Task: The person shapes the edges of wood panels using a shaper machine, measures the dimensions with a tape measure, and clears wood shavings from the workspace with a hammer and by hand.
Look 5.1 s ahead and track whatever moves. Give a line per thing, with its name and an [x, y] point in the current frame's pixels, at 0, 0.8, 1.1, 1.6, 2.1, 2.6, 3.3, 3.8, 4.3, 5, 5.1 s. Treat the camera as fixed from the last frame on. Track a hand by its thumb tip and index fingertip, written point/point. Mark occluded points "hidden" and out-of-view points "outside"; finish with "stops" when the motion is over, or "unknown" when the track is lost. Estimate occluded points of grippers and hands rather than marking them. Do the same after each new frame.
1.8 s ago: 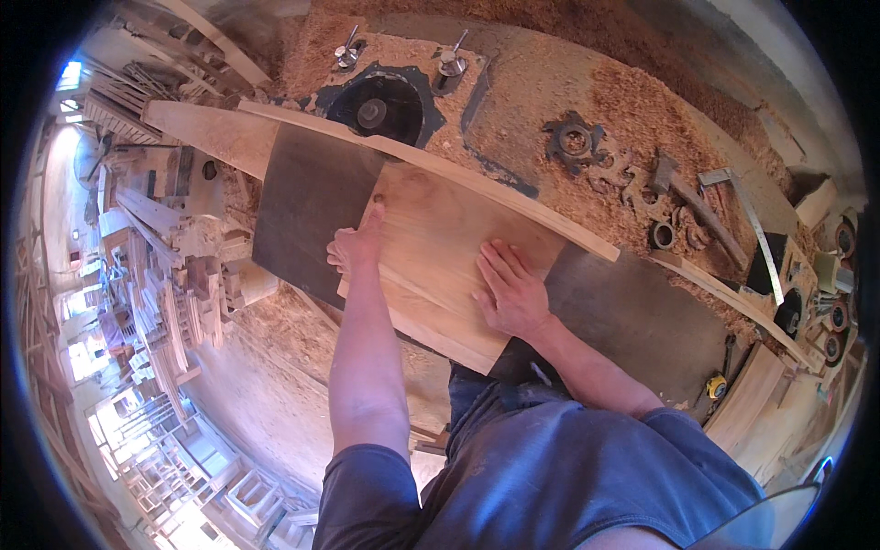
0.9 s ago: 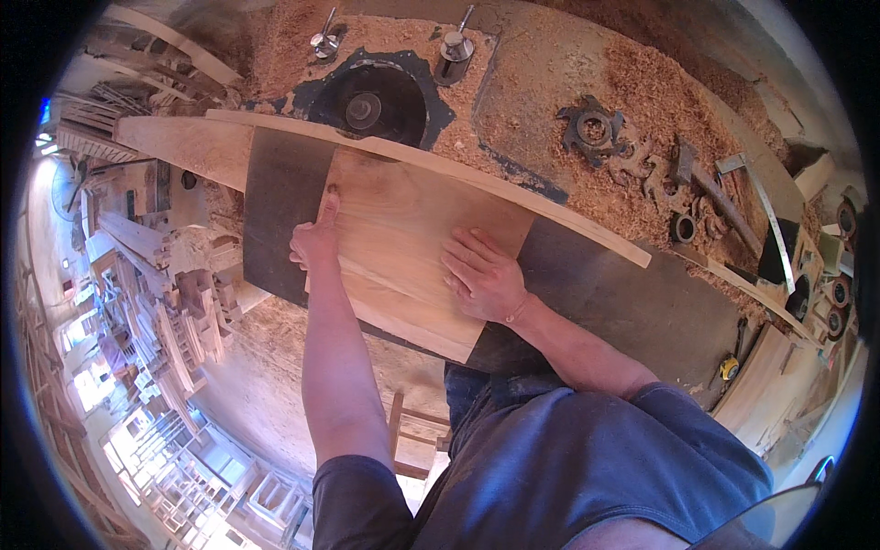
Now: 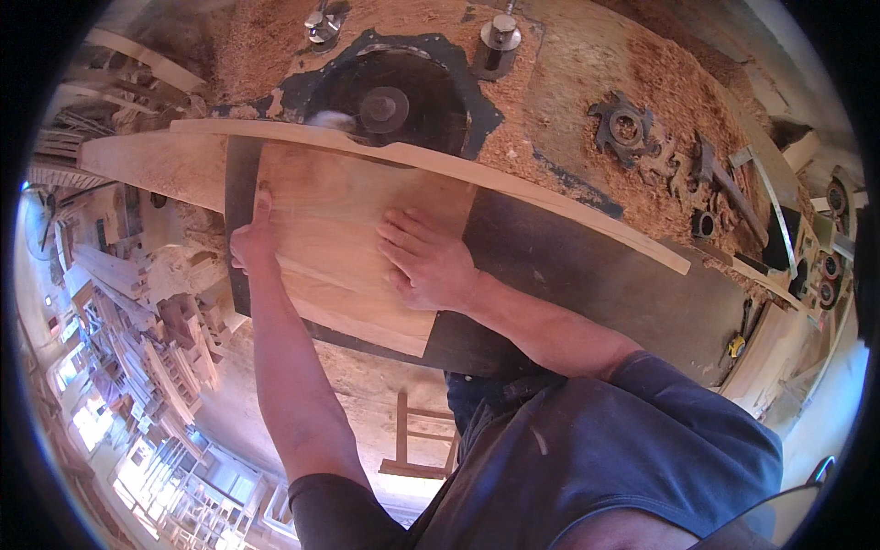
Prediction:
square wooden panel with a dark knot: [357, 241] [281, 221] [286, 283] [451, 355] [507, 341] [542, 296] [504, 281] [484, 276] [461, 270] [412, 256] [401, 253]
left hand: [271, 194]/[260, 234] [209, 186]/[202, 209] [228, 301]/[229, 315] [499, 397]/[510, 382] [489, 381]/[455, 370] [485, 294]/[409, 313] [418, 240]/[338, 272] [397, 236]/[319, 267] [398, 225]/[352, 228] [343, 211]/[304, 217] [335, 209]/[296, 215]
right hand: [396, 272]/[388, 244] [292, 241]/[283, 213] [302, 301]/[284, 274] [509, 376]/[491, 353] [574, 363]/[568, 341] [590, 324]/[588, 301] [552, 314]/[551, 280] [530, 314]/[530, 275] [501, 302]/[498, 263] [451, 289]/[445, 252] [440, 287]/[434, 250]

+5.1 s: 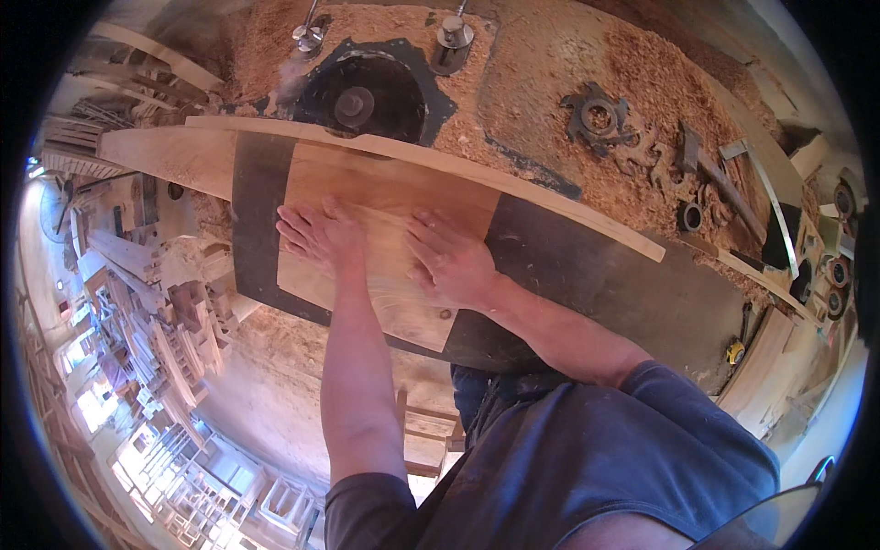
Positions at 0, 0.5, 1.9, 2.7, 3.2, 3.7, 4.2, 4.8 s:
square wooden panel with a dark knot: [385, 241] [345, 230] [295, 283] [489, 419] [540, 497] [555, 479] [552, 482] [564, 495]
yellow and black tape measure: [734, 352] [734, 352] [734, 352] [734, 352] [734, 352] [734, 352] [715, 343] [603, 493]
left hand: [328, 199]/[294, 204] [293, 188]/[262, 194] [328, 342]/[326, 332] [527, 457]/[521, 452] [599, 479]/[593, 476] [583, 471]/[572, 472] [575, 481]/[569, 482] [609, 483]/[589, 482]
right hand: [419, 272]/[413, 237] [372, 257]/[366, 221] [371, 319]/[357, 291] [548, 336]/[547, 333] [544, 467]/[541, 452] [622, 423]/[612, 419] [719, 347]/[724, 323] [618, 487]/[594, 485]

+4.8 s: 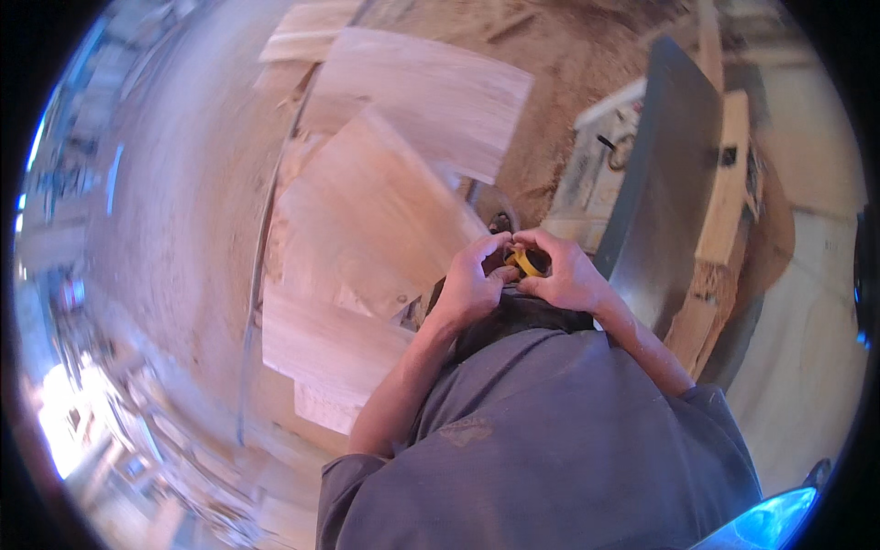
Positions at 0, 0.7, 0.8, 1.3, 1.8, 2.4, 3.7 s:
yellow and black tape measure: [527, 260] [389, 271] [400, 267] [363, 241] [352, 240] [348, 249] [318, 267]
left hand: [513, 272]/[507, 239] [253, 392]/[252, 389] [250, 400]/[251, 395] [295, 303]/[300, 294] [298, 299]/[303, 291] [346, 271]/[339, 283] [350, 253]/[352, 269]
right hand: [525, 286]/[526, 244] [586, 136]/[583, 134] [581, 128]/[578, 126] [489, 157]/[486, 159] [493, 138]/[494, 137] [460, 163]/[462, 163] [420, 183]/[420, 182]

